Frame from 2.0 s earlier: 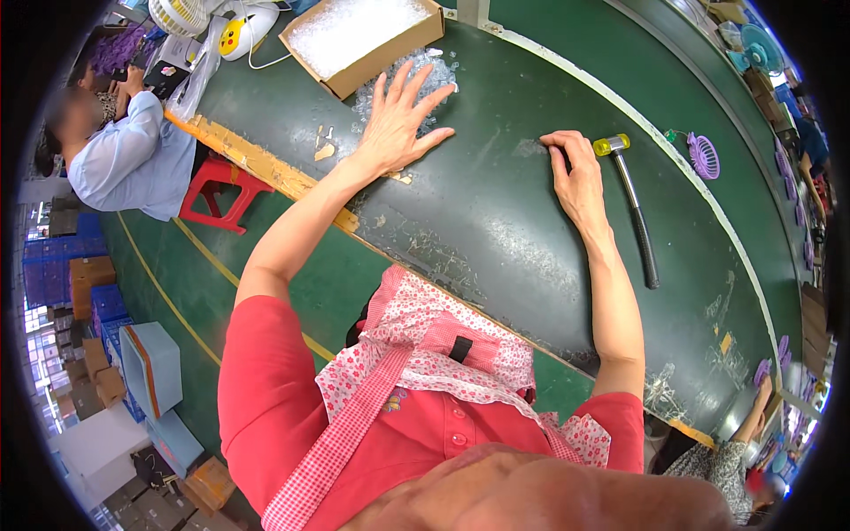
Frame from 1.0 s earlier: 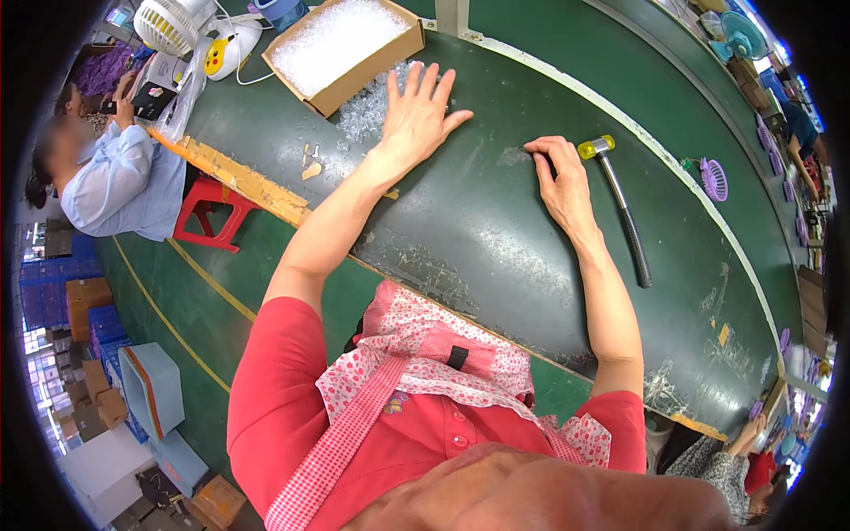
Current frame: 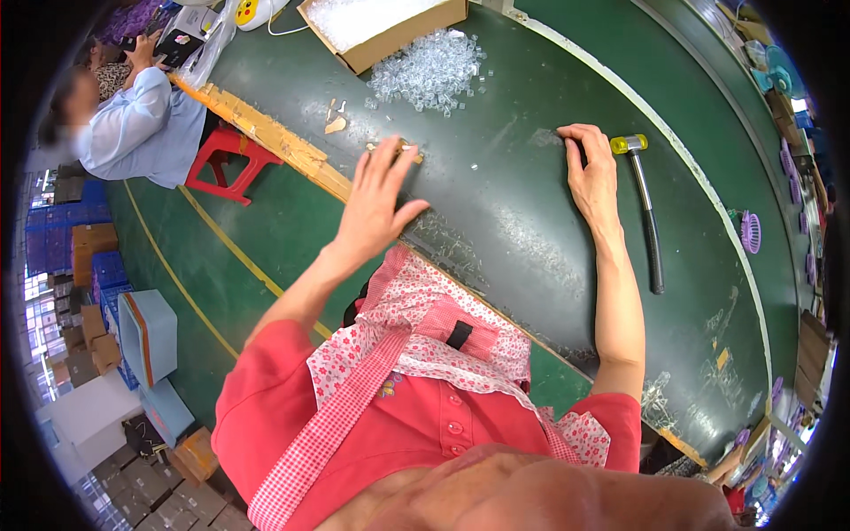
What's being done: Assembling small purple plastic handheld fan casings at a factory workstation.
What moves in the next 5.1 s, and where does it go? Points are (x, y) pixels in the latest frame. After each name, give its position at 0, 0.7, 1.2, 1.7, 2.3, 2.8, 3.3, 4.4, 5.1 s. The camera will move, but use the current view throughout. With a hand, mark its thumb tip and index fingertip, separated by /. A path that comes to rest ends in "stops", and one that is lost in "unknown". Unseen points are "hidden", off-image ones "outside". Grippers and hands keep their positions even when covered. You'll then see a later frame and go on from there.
left hand: (419, 197)/(414, 146) (419, 205)/(454, 186) (404, 136)/(424, 124) (368, 77)/(374, 65) (389, 111)/(361, 91) (379, 108)/(371, 100) (369, 115)/(368, 107) (557, 143)/(562, 138) (565, 139)/(583, 107)

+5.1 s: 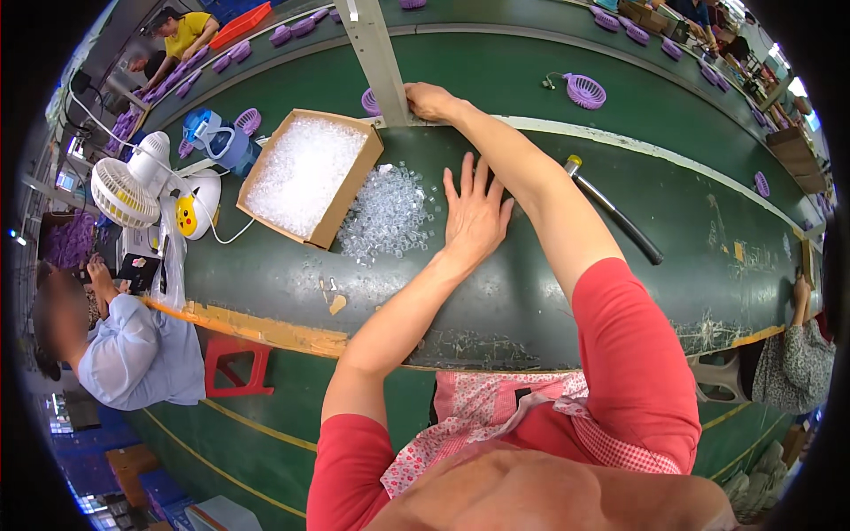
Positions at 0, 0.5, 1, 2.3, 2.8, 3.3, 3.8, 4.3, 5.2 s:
yellow-headed mallet with black grip: (610, 208) (610, 208) (610, 208) (610, 208) (610, 208) (610, 208) (610, 167) (598, 204) (612, 195)
purple fan casing with wired circuit board: (377, 101) (470, 128) (511, 203) (497, 198) (519, 229) (518, 224) (513, 222) (509, 229) (506, 247)
left hand: (506, 203)/(502, 168) (459, 188)/(462, 179) (434, 191)/(444, 170) (495, 213)/(495, 208) (504, 219)/(500, 205) (517, 239)/(516, 216) (518, 238)/(516, 215) (472, 205)/(470, 191) (479, 201)/(481, 190)
right hand: (408, 104)/(396, 100) (477, 145)/(471, 135) (513, 216)/(519, 177) (513, 212)/(502, 204) (522, 212)/(511, 209) (543, 203)/(538, 191) (604, 178)/(603, 155) (568, 187)/(565, 166) (516, 210)/(511, 200)

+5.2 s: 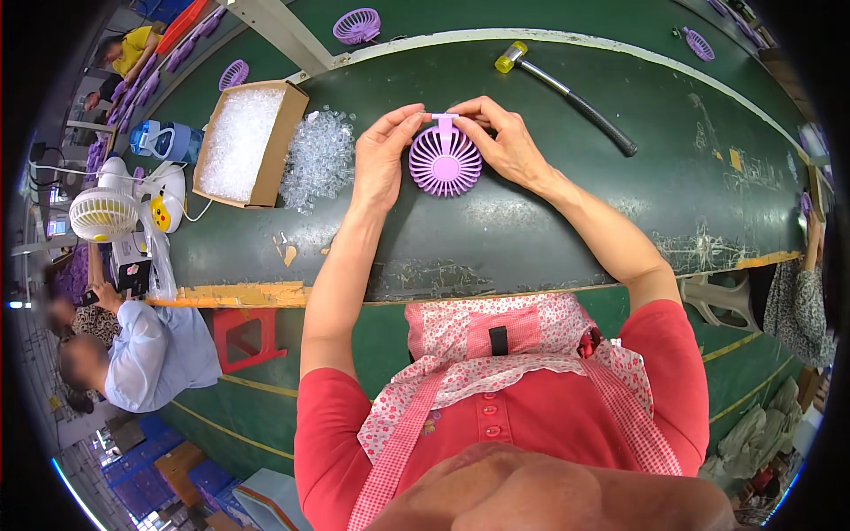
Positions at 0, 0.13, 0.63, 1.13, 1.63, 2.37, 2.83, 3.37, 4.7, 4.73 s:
purple fan casing with wired circuit board: (445, 162) (444, 162) (456, 160) (445, 162) (455, 168) (615, 19) stops
purple fan casing with wired circuit board: (356, 25) (356, 25) (356, 25) (356, 25) (356, 25) (356, 25) outside (419, 110) (438, 111) (440, 112)
left hand: (415, 119)/(419, 108) (420, 121)/(425, 108) (430, 121)/(439, 111) (418, 120)/(424, 115) (431, 123)/(433, 119) (423, 109)/(433, 105) (436, 117)/(426, 101) (448, 134)/(453, 113) (448, 137)/(440, 129) (448, 137)/(440, 130)
right hand: (457, 122)/(453, 112) (457, 122)/(452, 111) (464, 118)/(461, 110) (461, 125)/(463, 116) (455, 125)/(454, 119) (515, 5)/outside (482, 20)/(485, 13) (465, 135)/(459, 100) (462, 132)/(458, 126) (462, 133)/(460, 127)

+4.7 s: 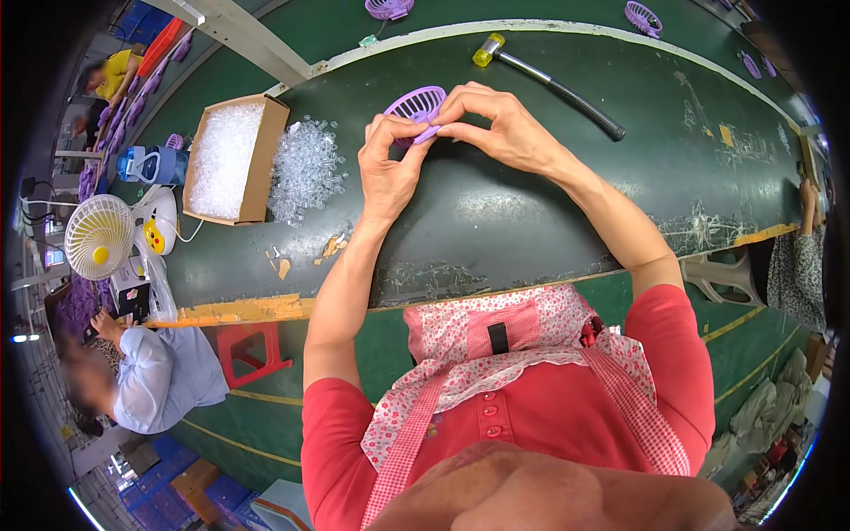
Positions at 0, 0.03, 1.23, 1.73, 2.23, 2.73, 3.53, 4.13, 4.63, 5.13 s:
yellow-headed mallet with black grip: (545, 78) (545, 78) (527, 98) (540, 93) stops
purple fan casing with wired circuit board: (416, 112) (418, 112) (460, 133) (457, 142) (447, 147) (439, 158) (442, 164) (441, 160) (440, 160) (454, 64)
left hand: (431, 137)/(422, 129) (431, 137)/(422, 130) (474, 160)/(460, 127) (431, 132)/(426, 115) (343, 119)/(339, 114) (407, 115)/(414, 105) (422, 125)/(424, 115) (414, 122)/(420, 113) (413, 121)/(419, 114) (396, 111)/(400, 100)
right hand: (443, 131)/(440, 124) (444, 132)/(442, 125) (517, 105)/(505, 83) (481, 103)/(472, 88) (460, 106)/(457, 100) (447, 118)/(443, 105) (445, 121)/(442, 109) (452, 110)/(455, 105) (447, 114)/(448, 107) (477, 40)/(475, 38)

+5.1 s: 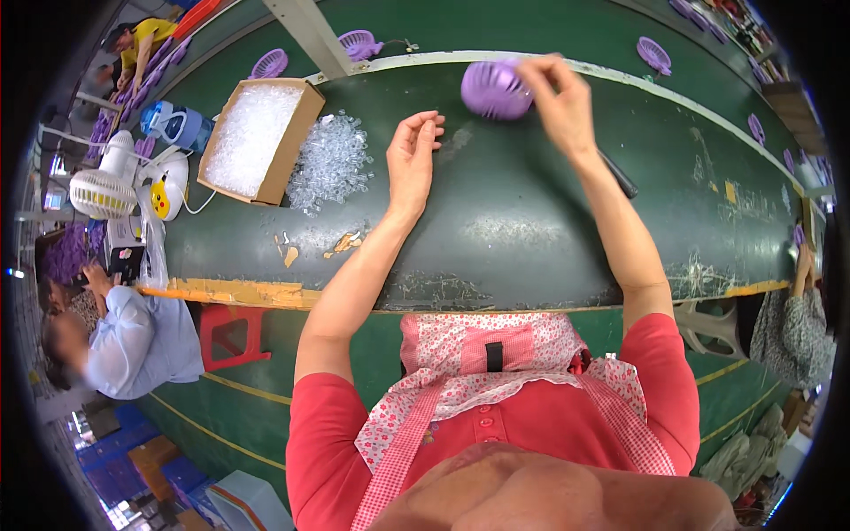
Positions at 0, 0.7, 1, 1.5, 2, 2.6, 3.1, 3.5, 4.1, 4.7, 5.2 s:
yellow-headed mallet with black grip: (595, 149) (595, 149) (595, 149) (595, 149) (595, 149) (595, 149) (595, 149) (583, 126) (580, 129) (585, 118) (585, 118)
purple fan casing with wired circuit board: (497, 89) (744, 110) stops
purple fan casing with wired circuit board: (357, 45) (394, 36) (401, 61) (426, 120) (423, 122) (453, 144) (479, 150) (480, 149) (478, 157) (463, 163) (459, 169)
left hand: (432, 122)/(436, 113) (453, 121)/(459, 114) (441, 135)/(439, 109) (453, 147)/(463, 130) (448, 142)/(451, 134) (464, 148)/(455, 136) (477, 165)/(471, 141) (477, 166)/(473, 141) (438, 133)/(436, 117) (376, 121)/(371, 116) (427, 126)/(435, 116)
right hand: (521, 70)/(519, 68) (410, 50)/(412, 36) (426, 83)/(420, 67) (472, 149)/(471, 128) (472, 141)/(473, 136) (477, 137)/(470, 136) (507, 123)/(504, 110) (553, 114)/(548, 99) (528, 110)/(523, 92) (481, 129)/(478, 122) (473, 134)/(470, 119)

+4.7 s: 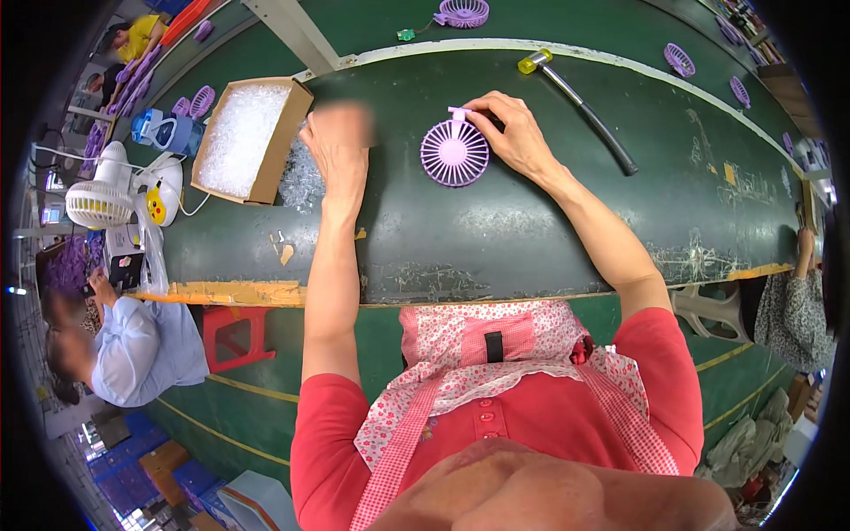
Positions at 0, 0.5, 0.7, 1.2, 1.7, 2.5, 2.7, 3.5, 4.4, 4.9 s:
purple fan casing with wired circuit board: (454, 153) (450, 158) (449, 162) (461, 158) (454, 163) (468, 163) (494, 81) outside stops
left hand: (365, 115)/(359, 110) (415, 117)/(424, 107) (420, 118)/(428, 108) (437, 125)/(441, 111) (426, 123)/(430, 115) (428, 125)/(431, 116) (417, 116)/(418, 102) (463, 146)/(519, 164) (478, 151)/(522, 161) (450, 133)/(508, 139)
right hand: (471, 118)/(468, 111) (462, 122)/(459, 108) (458, 125)/(455, 111) (467, 120)/(464, 110) (460, 128)/(462, 115) (455, 126)/(457, 122) (497, 66)/(496, 60) (418, 263)/(385, 226) (440, 249)/(402, 227) (443, 247)/(411, 208)

